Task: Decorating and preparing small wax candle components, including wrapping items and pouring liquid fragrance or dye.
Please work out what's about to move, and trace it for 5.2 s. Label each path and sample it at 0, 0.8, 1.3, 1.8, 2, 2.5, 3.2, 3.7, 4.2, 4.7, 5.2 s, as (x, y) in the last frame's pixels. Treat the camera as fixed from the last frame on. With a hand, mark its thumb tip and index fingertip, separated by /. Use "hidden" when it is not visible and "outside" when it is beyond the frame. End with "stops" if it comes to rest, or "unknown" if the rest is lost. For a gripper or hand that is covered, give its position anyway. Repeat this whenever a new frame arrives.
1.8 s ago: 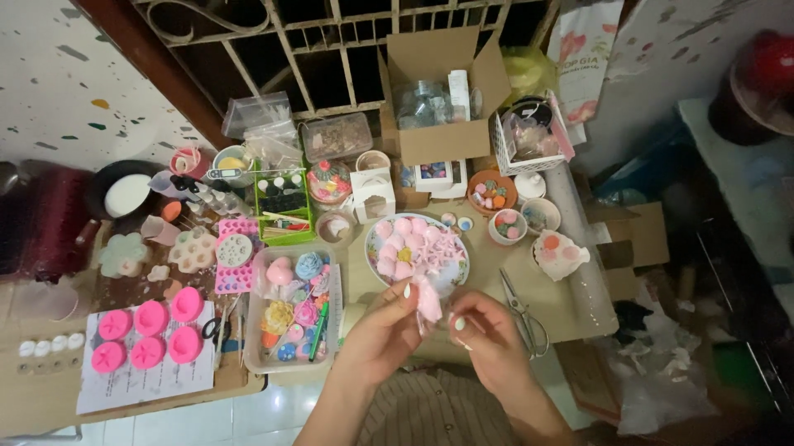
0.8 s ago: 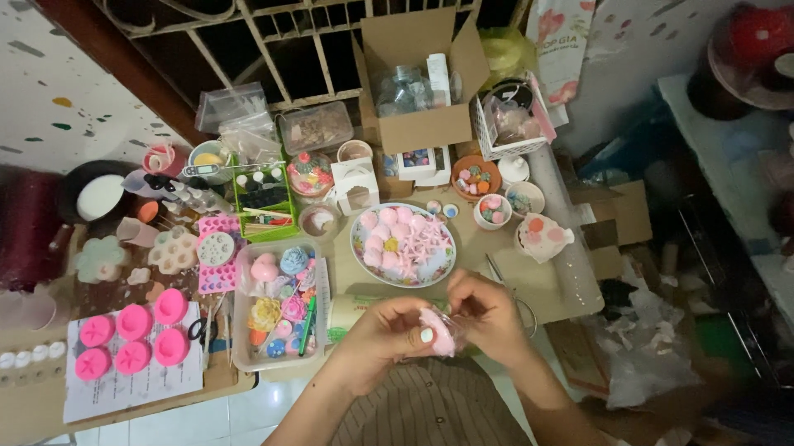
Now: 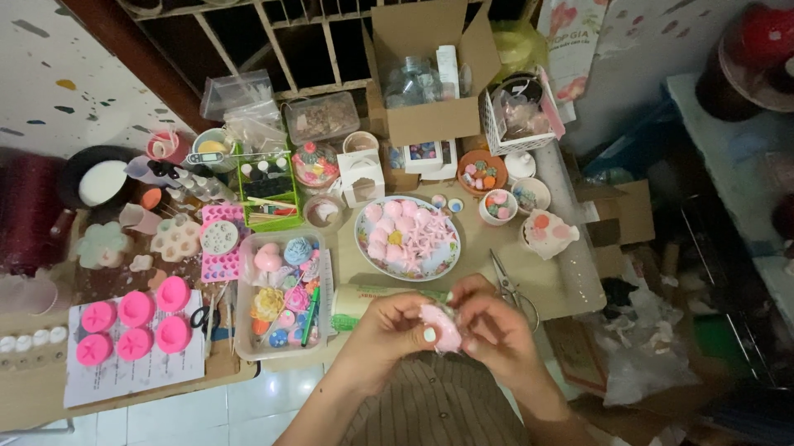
pink wax shell in clear plastic wrap: (440, 328) (442, 326) (443, 323) (448, 335) (449, 338) (445, 325) (423, 270) (435, 271) (430, 288) (427, 297) (427, 311)
left hand: (436, 332)/(443, 319) (442, 339)/(428, 291) (446, 336)/(430, 276) (454, 353)/(454, 285) (454, 354)/(461, 293) (448, 341)/(454, 291) (412, 269)/(410, 257) (419, 274)/(424, 260) (411, 282)/(431, 272) (413, 301)/(418, 279) (404, 309)/(423, 294)
right hand: (466, 342)/(462, 328) (455, 313)/(437, 299) (454, 319)/(440, 311) (473, 334)/(471, 328) (469, 327)/(468, 332) (462, 309)/(448, 294) (479, 278)/(470, 272) (442, 298)/(467, 288) (467, 299)/(472, 290) (466, 299)/(471, 295) (462, 288)/(466, 285)

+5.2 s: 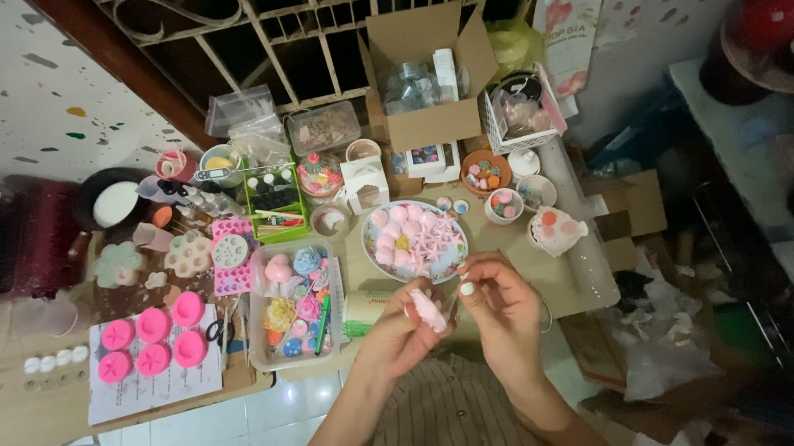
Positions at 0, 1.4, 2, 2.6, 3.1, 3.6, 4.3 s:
pink wax shell in clear plastic wrap: (428, 310) (403, 370) (407, 368) (389, 364) (385, 360) (402, 364) (449, 372)
left hand: (405, 308)/(423, 293) (390, 346)/(401, 354) (390, 350)/(409, 352) (385, 318)/(382, 344) (382, 329)/(380, 341) (397, 351)/(404, 354) (439, 370)/(450, 362)
right hand: (462, 285)/(465, 282) (410, 408)/(436, 382) (435, 378)/(448, 376) (391, 389)/(415, 368) (392, 381)/(411, 374) (413, 358)/(430, 356) (456, 361)/(465, 346)

